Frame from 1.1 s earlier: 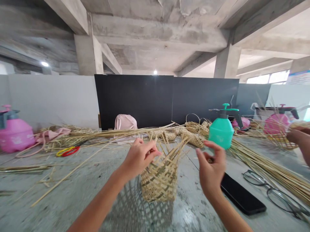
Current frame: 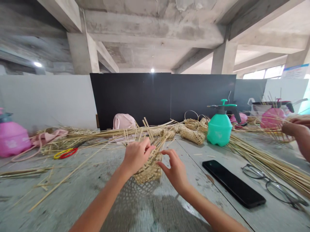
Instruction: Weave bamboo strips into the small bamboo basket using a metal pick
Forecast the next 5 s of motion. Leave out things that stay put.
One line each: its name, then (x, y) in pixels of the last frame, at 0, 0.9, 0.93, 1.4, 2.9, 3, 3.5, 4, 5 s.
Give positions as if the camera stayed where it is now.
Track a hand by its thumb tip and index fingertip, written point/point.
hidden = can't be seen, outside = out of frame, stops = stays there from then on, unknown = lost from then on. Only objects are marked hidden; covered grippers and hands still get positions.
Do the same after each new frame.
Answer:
small woven bamboo basket: (148, 165) (159, 189) (159, 189) (156, 188) (159, 191) (158, 191) (159, 189) (155, 187) (156, 187)
metal pick: (149, 169) (147, 171) (147, 171) (146, 170) (148, 172) (147, 171) (147, 171) (144, 170) (143, 172)
left hand: (152, 146)/(147, 152) (152, 143)/(145, 150) (152, 143)/(146, 150) (150, 144)/(144, 151) (153, 145)/(146, 153) (153, 144)/(146, 153) (153, 144)/(145, 153) (153, 150)/(149, 160) (151, 150)/(148, 163)
right hand: (159, 162)/(160, 155) (158, 176)/(162, 165) (158, 176)/(163, 165) (155, 173)/(162, 165) (152, 179)/(160, 161) (153, 180)/(160, 157) (153, 177)/(160, 153) (155, 175)/(165, 153) (155, 177)/(167, 159)

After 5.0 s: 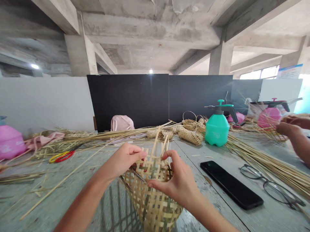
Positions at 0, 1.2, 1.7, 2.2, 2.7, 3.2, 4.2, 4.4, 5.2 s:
small woven bamboo basket: (153, 192) (159, 178) (165, 185) (167, 189) (167, 191) (163, 184) (151, 172) (153, 168) (162, 167)
metal pick: (139, 177) (191, 165) (161, 155) (164, 179) (161, 176) (155, 169) (144, 174) hidden hidden
left hand: (147, 153)/(144, 167) (153, 157)/(148, 166) (169, 173)/(164, 182) (174, 182)/(170, 188) (174, 183)/(167, 187) (158, 168)/(156, 171) (140, 155)/(138, 137) (147, 152)/(136, 135) (161, 164)/(162, 166)
right hand: (152, 181)/(164, 162) (191, 150)/(184, 141) (167, 144)/(170, 152) (168, 157)/(178, 173) (168, 171)/(175, 184) (206, 137)/(198, 134) (168, 164)/(172, 157) (169, 163)/(172, 156) (170, 163)/(167, 157)

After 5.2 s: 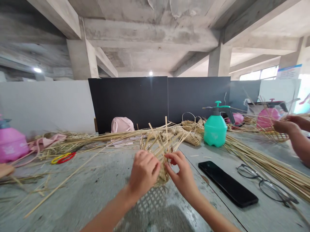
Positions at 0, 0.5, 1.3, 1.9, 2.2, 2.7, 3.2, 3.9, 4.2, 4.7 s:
small woven bamboo basket: (160, 166) (154, 168) (151, 173) (146, 170) (148, 168) (157, 173) (159, 174) (161, 178) (171, 197) (169, 192)
metal pick: hidden hidden hidden (178, 196) (181, 202) stops
left hand: (159, 163)/(160, 165) (152, 162)/(156, 160) (145, 173)/(151, 178) (141, 158)/(142, 153) (145, 155)/(146, 152) (158, 168)/(163, 169) (159, 166)/(161, 161) (155, 166)/(161, 158) (164, 171)/(166, 170) (163, 177)/(164, 171)
right hand: (167, 162)/(165, 156) (168, 163)/(165, 155) (178, 164)/(181, 163) (170, 180)/(172, 184) (164, 188)/(167, 194) (164, 169)/(167, 156) (168, 165)/(170, 158) (167, 164)/(175, 164) (171, 158)/(174, 156) (174, 164)/(174, 169)

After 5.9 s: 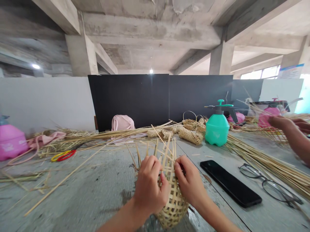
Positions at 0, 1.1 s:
small woven bamboo basket: (170, 193) (156, 176)
left hand: (161, 175)/(166, 177) (155, 167)/(152, 142)
right hand: (176, 163)/(177, 172) (164, 167)/(166, 151)

